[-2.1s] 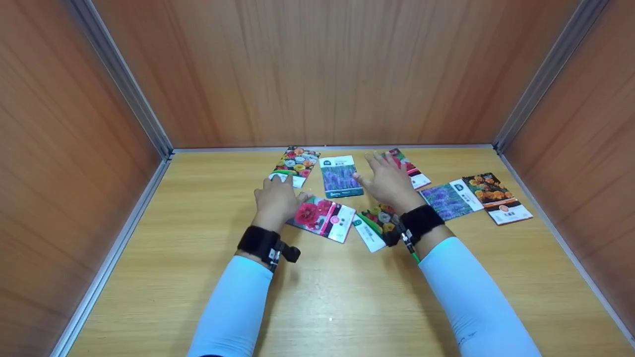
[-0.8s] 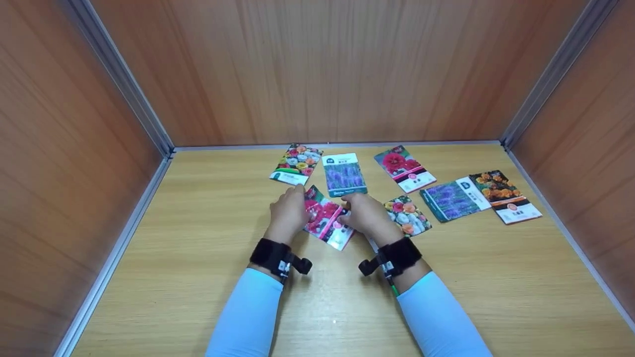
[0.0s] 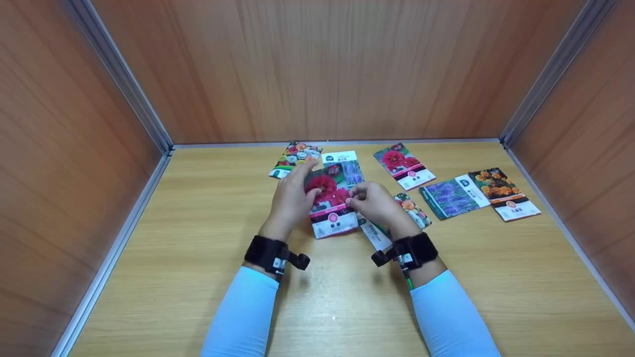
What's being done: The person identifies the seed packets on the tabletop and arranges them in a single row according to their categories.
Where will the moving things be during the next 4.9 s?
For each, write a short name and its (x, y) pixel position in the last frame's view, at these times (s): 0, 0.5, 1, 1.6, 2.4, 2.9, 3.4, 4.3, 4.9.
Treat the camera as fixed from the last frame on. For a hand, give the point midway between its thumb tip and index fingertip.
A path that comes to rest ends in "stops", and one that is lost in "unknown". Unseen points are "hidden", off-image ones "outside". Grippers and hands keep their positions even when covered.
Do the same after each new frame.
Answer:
pink flower seed packet: (330, 201) (340, 174) (342, 168) (338, 162) (333, 160) (302, 179) (259, 202) (247, 202) (218, 195)
left hand: (315, 174) (311, 166) (315, 170) (313, 173) (308, 171) (275, 178) (233, 196) (245, 214) (220, 209)
right hand: (342, 202) (355, 179) (358, 174) (354, 172) (349, 181) (357, 185) (373, 193) stops

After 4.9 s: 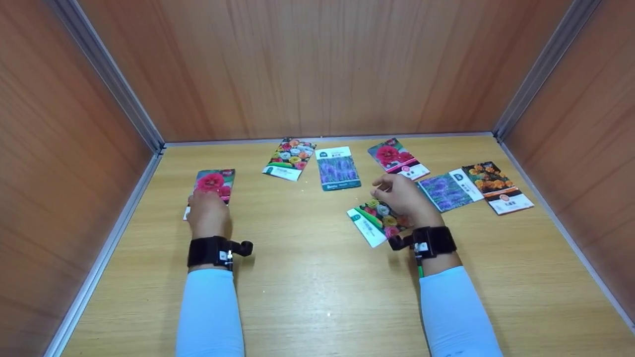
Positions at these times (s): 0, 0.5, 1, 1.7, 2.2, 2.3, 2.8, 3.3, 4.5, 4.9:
pink flower seed packet: (210, 193) (208, 191) (194, 186) stops
left hand: (213, 208) (223, 203) (218, 198) (209, 198) (209, 200) (211, 201) (216, 193) (241, 188) (255, 192) (256, 186)
right hand: (368, 190) (367, 191) (368, 192) (372, 202) (374, 198) (374, 197) (386, 184) (394, 189) (408, 179) (410, 168)

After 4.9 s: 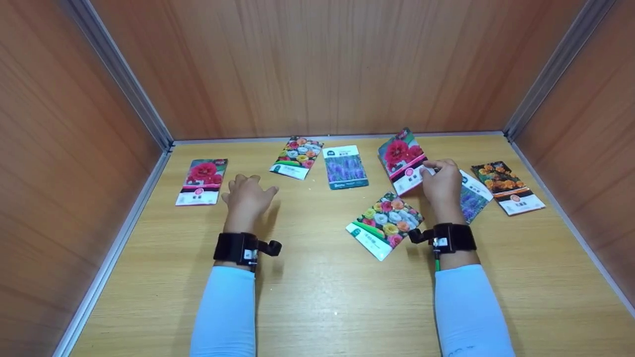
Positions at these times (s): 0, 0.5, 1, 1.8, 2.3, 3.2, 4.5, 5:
pink flower seed packet: (406, 162) (381, 152) (342, 159) (309, 159) (262, 172) (259, 191) (252, 185) (248, 184)
multicolored flower seed packet: (385, 225) (385, 225) (385, 225) (385, 225) (385, 225) (388, 213) (395, 186) (411, 184)
left hand: (264, 184) (277, 178) (300, 185) (285, 172) (240, 178) (240, 202) (262, 207) (256, 206)
right hand: (418, 167) (395, 161) (356, 171) (343, 183) (383, 211) (390, 203) (370, 189) (340, 194)

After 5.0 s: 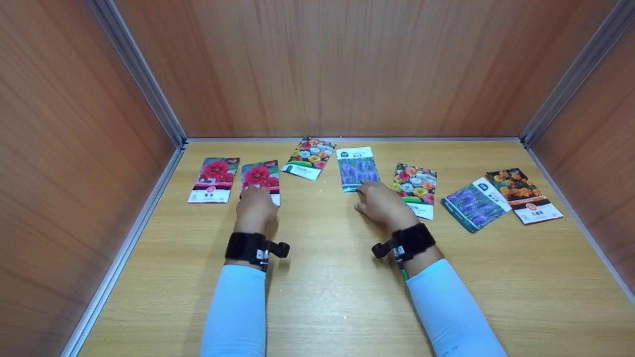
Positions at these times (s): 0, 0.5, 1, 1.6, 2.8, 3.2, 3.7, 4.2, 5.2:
multicolored flower seed packet: (309, 159) (309, 159) (313, 157) (331, 168) (328, 169) (328, 169) (328, 169) (328, 169) (319, 173)
lavender seed packet: (358, 169) (379, 168) stops
left hand: (267, 206) (277, 194) (314, 185) (317, 197) (275, 195) (274, 195) (272, 195) (274, 193) (322, 205)
right hand: (351, 197) (368, 199) (368, 199) (368, 199) (368, 198) (368, 198) (368, 197) (368, 198) (389, 191)

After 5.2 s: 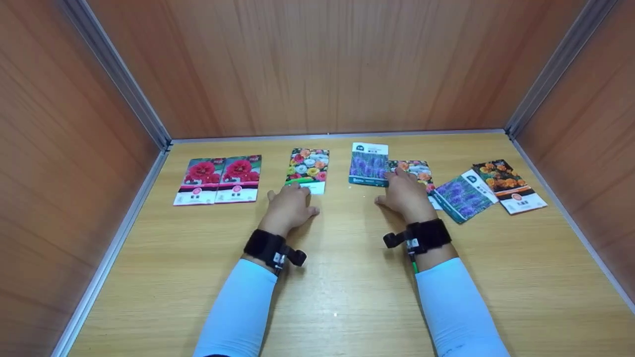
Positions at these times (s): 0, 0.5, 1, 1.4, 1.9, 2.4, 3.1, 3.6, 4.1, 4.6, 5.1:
multicolored flower seed packet: (307, 171) (302, 181) (287, 176) (286, 176) (284, 178) (279, 177) stops
multicolored flower seed packet: (415, 183) (415, 183) (415, 183) (419, 183) (404, 196) (398, 202) (398, 202) (398, 201) (399, 201) (381, 213) (346, 196)
left hand: (310, 202) (304, 202) (294, 204) (294, 204) (293, 204) (289, 199) (288, 201) (288, 201) (288, 199) (304, 198) (322, 208)
right hand: (377, 187) (362, 192) (361, 191) (379, 196) (376, 212) (365, 197) (366, 197) (367, 197) (373, 199) (366, 218) (338, 214)

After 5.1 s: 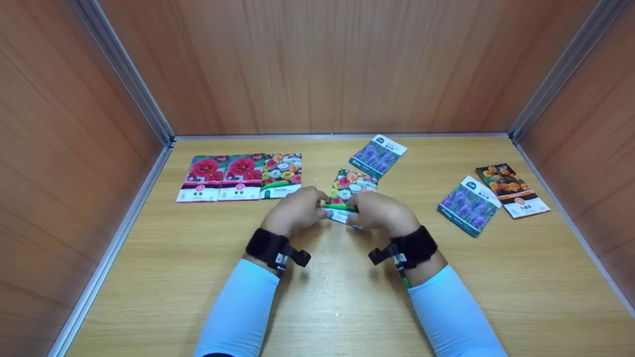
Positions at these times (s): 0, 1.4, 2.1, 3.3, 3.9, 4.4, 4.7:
multicolored flower seed packet: (349, 196) (332, 183) (325, 177) stops
lavender seed packet: (378, 157) (410, 164) stops
left hand: (325, 208) (333, 212) (325, 205) (322, 203) (313, 197) (286, 193) (288, 198)
right hand: (341, 215) (384, 193) (340, 205) (335, 211) stops

